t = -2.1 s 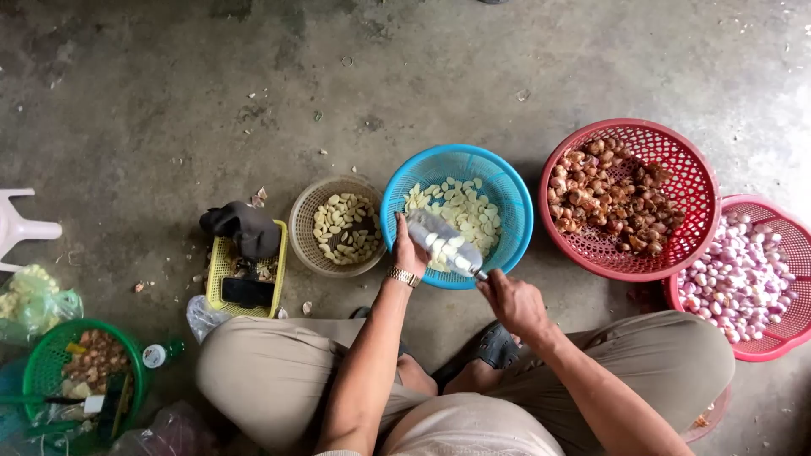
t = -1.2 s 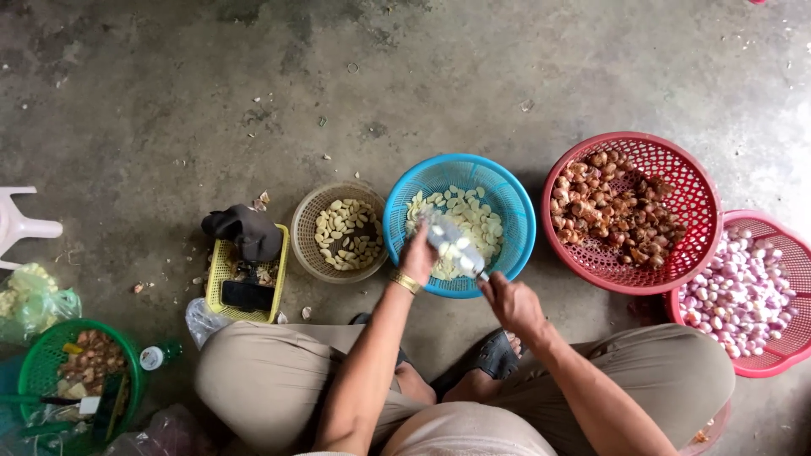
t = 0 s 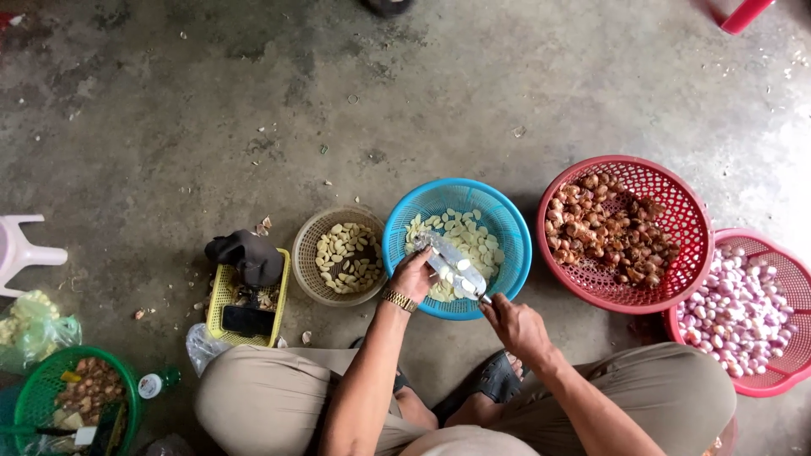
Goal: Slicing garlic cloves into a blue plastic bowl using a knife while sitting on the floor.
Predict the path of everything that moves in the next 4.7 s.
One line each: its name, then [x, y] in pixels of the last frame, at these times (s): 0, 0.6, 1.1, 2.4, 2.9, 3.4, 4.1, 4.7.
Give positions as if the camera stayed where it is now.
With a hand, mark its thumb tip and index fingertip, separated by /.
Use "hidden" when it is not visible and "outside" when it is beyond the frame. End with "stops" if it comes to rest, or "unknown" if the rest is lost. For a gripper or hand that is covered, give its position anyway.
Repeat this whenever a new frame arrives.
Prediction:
wide-bladed kitchen knife: [456, 269] [460, 263] [469, 256] [451, 268] [463, 252] [453, 267] [457, 265] [463, 264]
left hand: [429, 240]/[433, 245] [435, 243]/[439, 247] [367, 237]/[370, 232] [407, 230]/[424, 239] [436, 239]/[447, 249] [434, 238]/[432, 243] [430, 242]/[431, 254] [440, 242]/[439, 254]

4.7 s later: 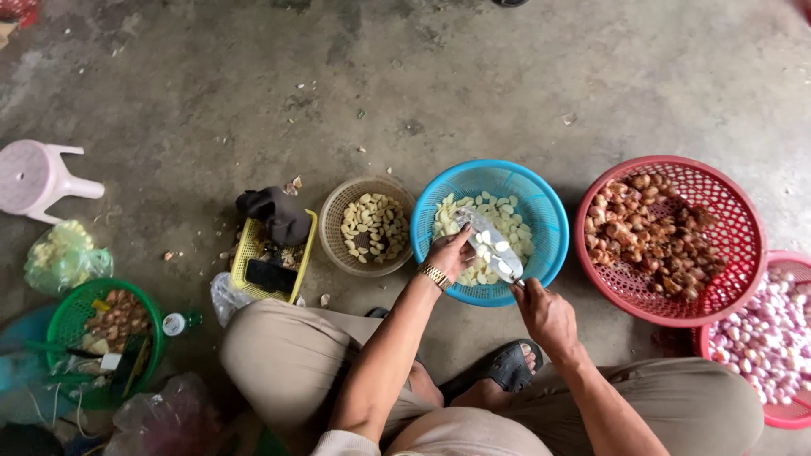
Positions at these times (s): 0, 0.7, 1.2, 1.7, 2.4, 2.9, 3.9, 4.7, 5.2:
wide-bladed kitchen knife: [494, 250] [491, 253] [492, 253] [478, 258] [483, 256] [497, 243] [481, 256] [493, 245] [490, 250]
peeled garlic cloves: hidden hidden [394, 214] [444, 248] hidden hidden hidden hidden hidden
left hand: [472, 223]/[470, 236] [370, 231]/[363, 232] [391, 203]/[398, 212] [424, 210]/[455, 218] [451, 213]/[459, 227] [474, 217]/[480, 234] [469, 222]/[467, 223] [361, 237]/[360, 232] [373, 232]/[375, 236]

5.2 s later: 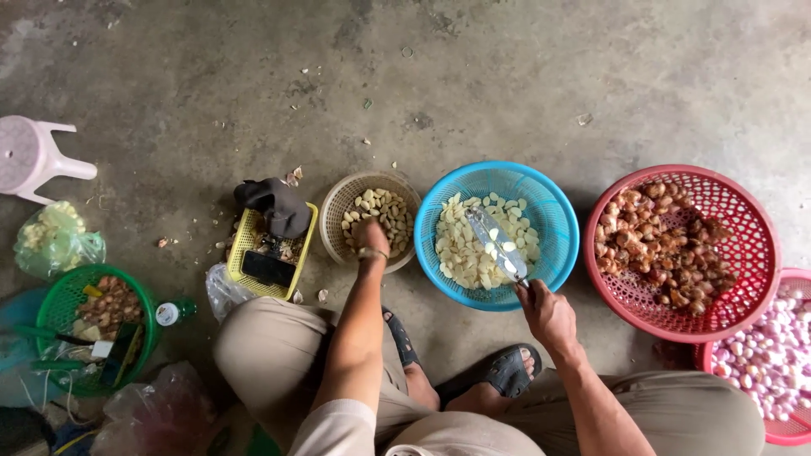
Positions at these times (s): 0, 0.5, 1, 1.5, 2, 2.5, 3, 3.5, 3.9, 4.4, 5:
peeled garlic cloves: hidden [449, 230] [490, 250] [492, 251] [493, 253] [495, 255] hidden hidden hidden hidden hidden
peeled garlic cloves: hidden hidden hidden hidden hidden hidden hidden hidden hidden [407, 214] [455, 242]
left hand: [377, 222]/[378, 226] [449, 220]/[450, 223] [477, 229]/[493, 237] [479, 221]/[480, 223] [487, 217]/[484, 222] [496, 234]/[491, 250] [480, 227]/[479, 238] [367, 242]/[357, 239] [376, 239]/[368, 232] [406, 211]/[406, 204] [451, 231]/[453, 233]

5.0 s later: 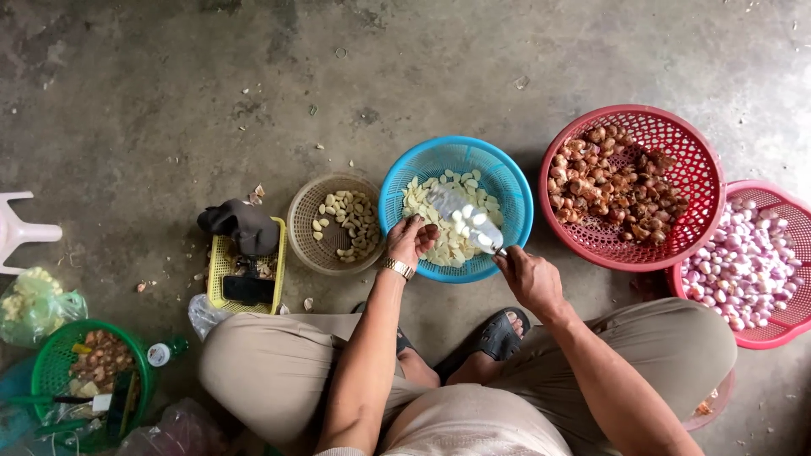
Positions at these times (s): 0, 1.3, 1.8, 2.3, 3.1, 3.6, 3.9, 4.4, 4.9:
wide-bladed kitchen knife: [470, 222] [459, 236] [470, 221] [461, 227] [461, 225] [457, 225] [458, 221] [466, 219] [465, 214]
peeled garlic cloves: [422, 227] hidden [453, 228] hidden hidden hidden hidden hidden hidden
peeled garlic cloves: hidden hidden hidden hidden hidden hidden hidden [411, 220] [447, 224]
left hand: [416, 216]/[419, 218] [436, 206]/[430, 213] [446, 218]/[449, 224] [435, 217]/[436, 228] [353, 247]/[351, 246] [356, 250]/[350, 250] [344, 208]/[350, 216] [413, 212]/[413, 212] [434, 210]/[448, 217]

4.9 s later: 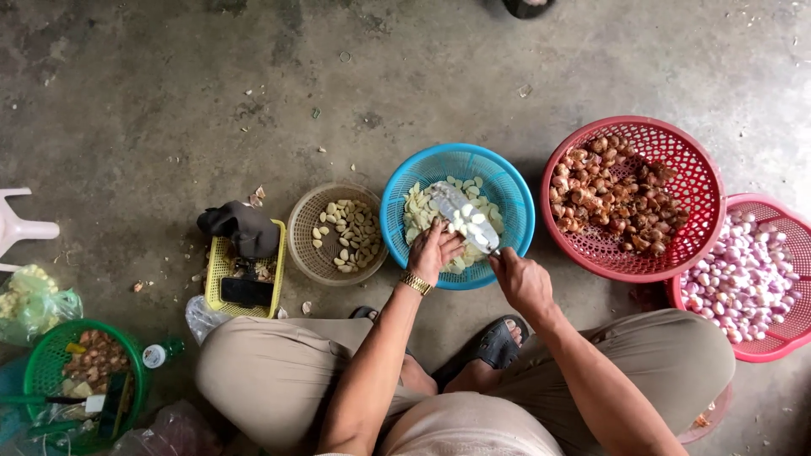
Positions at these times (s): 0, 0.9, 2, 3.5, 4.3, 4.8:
wide-bladed kitchen knife: [468, 220] [468, 230] [456, 228] [465, 237] [449, 248] [461, 237]
peeled garlic cloves: [450, 229] [451, 230] [421, 228] hidden hidden hidden
left hand: [437, 216]/[451, 223] [438, 210]/[443, 221] [411, 208]/[421, 212] [341, 240]/[341, 237] [397, 208]/[419, 212] [430, 223]/[439, 233]
right hand: [491, 260]/[505, 265] [489, 269]/[502, 275] [478, 264]/[493, 268] [487, 275]/[500, 279] [477, 284]/[488, 280] [483, 274]/[497, 280]

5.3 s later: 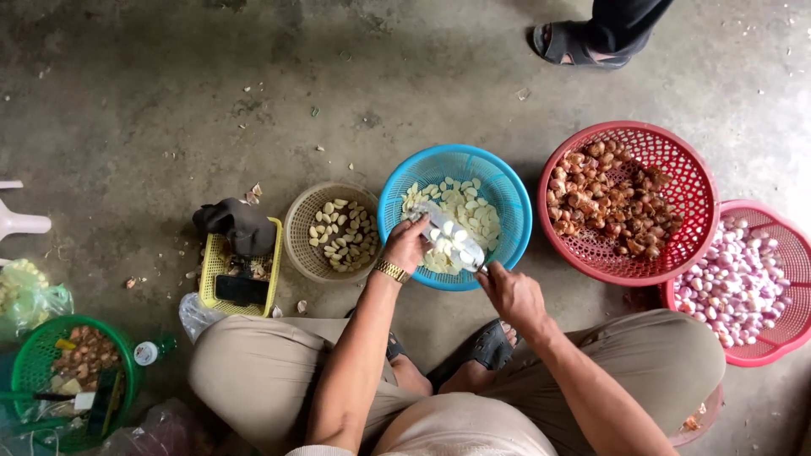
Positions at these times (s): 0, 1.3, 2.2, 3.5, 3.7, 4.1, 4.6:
wide-bladed kitchen knife: [454, 238] [465, 229] [461, 223] [454, 235] [454, 236] [453, 239] [454, 230]
peeled garlic cloves: hidden hidden [345, 203] hidden hidden hidden [428, 231]
left hand: [429, 210]/[428, 220] [342, 203]/[341, 205] [347, 201]/[339, 194] [425, 211]/[433, 227] [429, 203]/[432, 215] [419, 203]/[429, 217] [427, 209]/[430, 226]
right hand: [477, 277]/[490, 280] [488, 265]/[502, 273] [482, 258]/[495, 265] [473, 269]/[488, 278] [475, 270]/[489, 278] [476, 273]/[491, 280] [479, 265]/[495, 272]

